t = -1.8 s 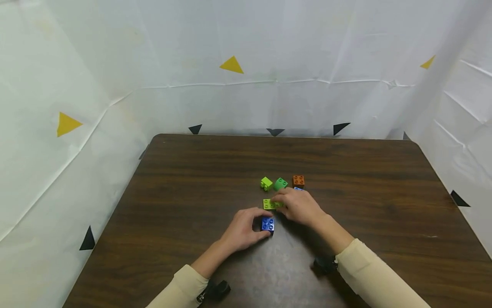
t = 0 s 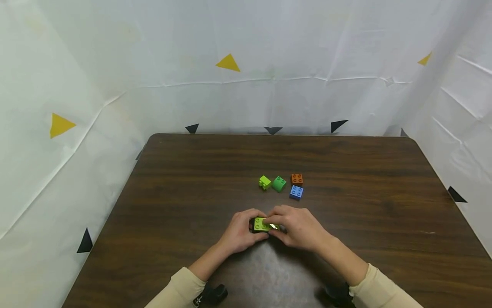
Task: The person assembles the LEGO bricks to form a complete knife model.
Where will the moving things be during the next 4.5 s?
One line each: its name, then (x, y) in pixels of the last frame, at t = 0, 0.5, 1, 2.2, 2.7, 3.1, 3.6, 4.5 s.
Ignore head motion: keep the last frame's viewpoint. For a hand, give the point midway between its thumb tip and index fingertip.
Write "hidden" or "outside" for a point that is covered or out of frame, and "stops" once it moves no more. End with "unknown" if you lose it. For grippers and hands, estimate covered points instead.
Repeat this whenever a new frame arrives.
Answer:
right hand: (267, 225) (267, 226) (267, 226) (267, 226) (267, 226) (268, 227) (268, 227) (286, 201)

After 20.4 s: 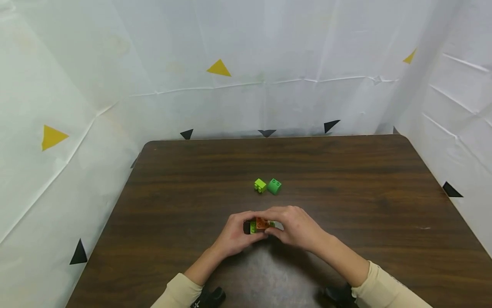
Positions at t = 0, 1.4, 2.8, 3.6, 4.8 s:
lime green square brick: (260, 185) hidden (259, 188) (258, 197) (263, 217)
right hand: (261, 221) (262, 187) (260, 188) (259, 196) (264, 219)

